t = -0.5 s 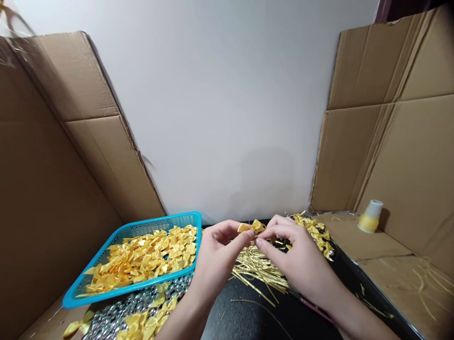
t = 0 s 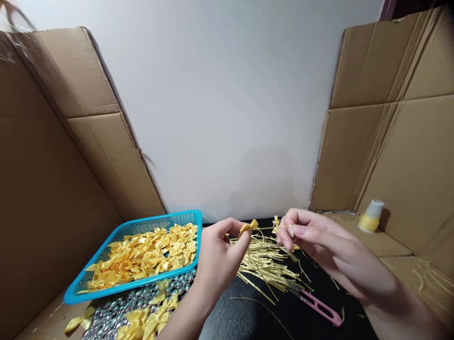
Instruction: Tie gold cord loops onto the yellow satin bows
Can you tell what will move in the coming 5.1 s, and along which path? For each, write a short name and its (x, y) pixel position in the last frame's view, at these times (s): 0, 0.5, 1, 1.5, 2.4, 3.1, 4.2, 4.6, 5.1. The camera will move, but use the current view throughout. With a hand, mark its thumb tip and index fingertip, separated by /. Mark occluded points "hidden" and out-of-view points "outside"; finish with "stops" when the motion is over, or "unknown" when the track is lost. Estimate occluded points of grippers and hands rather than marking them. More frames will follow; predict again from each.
yellow satin bow: (250, 227) (264, 243) (243, 221) (254, 232) (240, 216) (255, 234) (256, 230) stops
thin gold cord: (266, 229) (283, 218) (265, 242) (281, 214) (249, 228) hidden hidden hidden hidden
left hand: (249, 230)/(251, 239) (256, 247)/(262, 254) (245, 225)/(244, 234) (249, 235)/(253, 241) (245, 219)/(242, 225) (267, 240)/(263, 246) (267, 235)/(265, 241) (262, 229)/(261, 240) (261, 228)/(261, 238)
right hand: (288, 224)/(294, 241) (294, 203)/(293, 213) (283, 256)/(296, 275) (299, 198)/(304, 207) (298, 314)/(294, 331) (260, 229)/(263, 239) (261, 230)/(262, 238) (262, 219)/(263, 228) (272, 210)/(271, 216)

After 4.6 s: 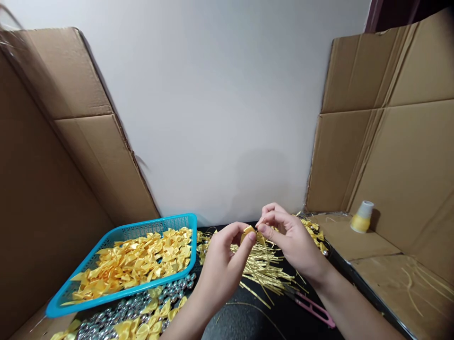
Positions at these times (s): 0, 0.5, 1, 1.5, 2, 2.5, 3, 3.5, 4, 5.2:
yellow satin bow: (252, 233) (253, 233) (255, 231) (238, 220) (215, 213) (224, 213) (249, 227) (254, 232) (253, 229) (254, 233)
thin gold cord: hidden hidden hidden (249, 229) (273, 217) (284, 267) (245, 237) (257, 240) (249, 261) (251, 249)
silver sewing needle: hidden hidden hidden (319, 205) (378, 205) (404, 221) (324, 246) (283, 258) hidden (311, 267)
left hand: (256, 232)/(256, 244) (255, 231)/(255, 242) (257, 231)/(259, 237) (240, 222)/(240, 226) (218, 214)/(217, 217) (224, 210)/(226, 215) (246, 225)/(252, 227) (256, 234)/(262, 231) (253, 233)/(256, 224) (249, 233)/(256, 230)
right hand: (257, 222)/(258, 231) (266, 213)/(266, 219) (276, 209)/(276, 213) (313, 206)/(310, 208) (368, 205)/(374, 206) (386, 224)/(386, 222) (268, 223)/(271, 234) (256, 244)/(251, 245) (257, 233)/(258, 237) (267, 239)/(262, 241)

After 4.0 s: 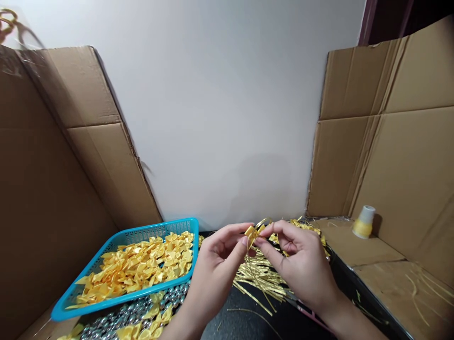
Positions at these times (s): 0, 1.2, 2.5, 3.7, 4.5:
yellow satin bow: (254, 233) (255, 238) (262, 250) (276, 260) (279, 268)
thin gold cord: (250, 264) (252, 252) (264, 266) (262, 297) (275, 309)
left hand: (254, 237)/(257, 229) (250, 237)/(257, 234) (256, 242)/(256, 237) (258, 239)/(258, 257) (275, 262)/(267, 258)
right hand: (258, 237)/(259, 242) (267, 243)/(263, 245) (265, 251)/(272, 255) (269, 223)/(275, 245) (264, 226)/(271, 247)

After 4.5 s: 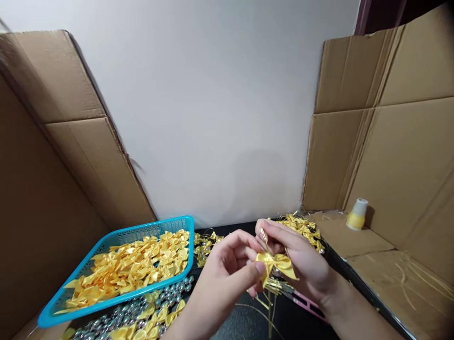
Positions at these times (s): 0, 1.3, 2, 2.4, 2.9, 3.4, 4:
yellow satin bow: (274, 264) (260, 247) (254, 244) (250, 244) (250, 248) (265, 247) (262, 250)
thin gold cord: (270, 307) (261, 230) (261, 228) (258, 228) (258, 231) (259, 224) (253, 229)
silver sewing needle: hidden (307, 266) hidden hidden (303, 260) (318, 237) hidden
left hand: (269, 259)/(262, 255) (252, 241)/(255, 252) (248, 240)/(244, 263) (257, 262)/(250, 287) (252, 242)/(252, 245) (255, 247)/(251, 250) (254, 240)/(256, 248)
right hand: (258, 222)/(266, 244) (259, 253)/(255, 249) (259, 246)/(260, 250) (255, 247)/(258, 251) (252, 249)/(255, 254) (271, 221)/(272, 234) (261, 225)/(260, 235)

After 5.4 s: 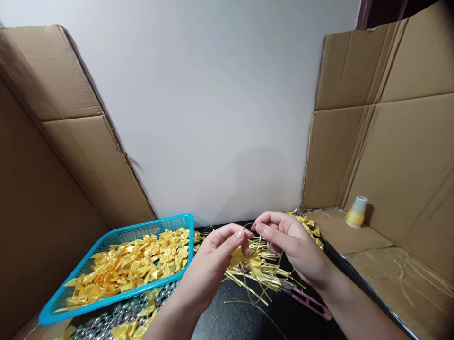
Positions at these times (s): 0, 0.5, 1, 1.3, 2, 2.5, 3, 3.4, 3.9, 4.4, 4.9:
yellow satin bow: (245, 259) (243, 253) (244, 257) (242, 257) (248, 241) (249, 237) (249, 236) (245, 229) (274, 329) (267, 325) (269, 318)
thin gold cord: (248, 226) (244, 226) (235, 228) (233, 225) (233, 223) (233, 220) (234, 221) (236, 218) (264, 308) (261, 307) (267, 299)
silver sewing needle: hidden hidden (292, 275) (296, 284) (295, 278) (296, 271) (295, 272) (320, 242) hidden hidden hidden
left hand: (248, 229)/(248, 248) (250, 227)/(250, 236) (238, 226)/(238, 223) (234, 227)/(233, 220) (245, 236)/(230, 208) (250, 240)/(232, 205) (249, 242)/(233, 206) (246, 235)/(237, 205) (269, 333)/(270, 298) (264, 329)/(269, 298) (270, 332)/(264, 317)
right hand: (254, 221)/(254, 231) (274, 212)/(275, 217) (245, 269)/(251, 260) (252, 264)/(255, 277) (252, 252)/(252, 259) (253, 247)/(256, 254) (257, 249)/(259, 259) (280, 236)/(276, 230) outside (271, 319)/(270, 330) (277, 317)/(277, 327)

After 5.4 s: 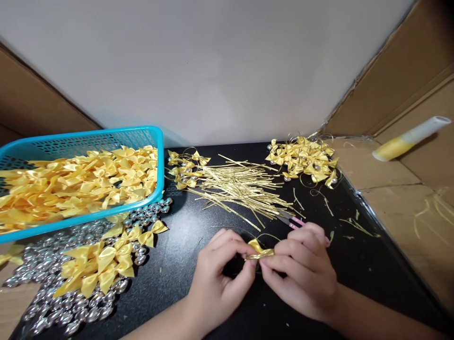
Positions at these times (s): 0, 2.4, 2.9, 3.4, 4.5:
yellow satin bow: (260, 252) (253, 262) (251, 262) (246, 246) (258, 255)
thin gold cord: (267, 236) (292, 250) (311, 248) (285, 249) (256, 232)
left hand: (253, 254)/(258, 261) (245, 239)/(236, 265) (242, 234)/(235, 261) (242, 232)/(243, 250) (255, 251)/(253, 255)

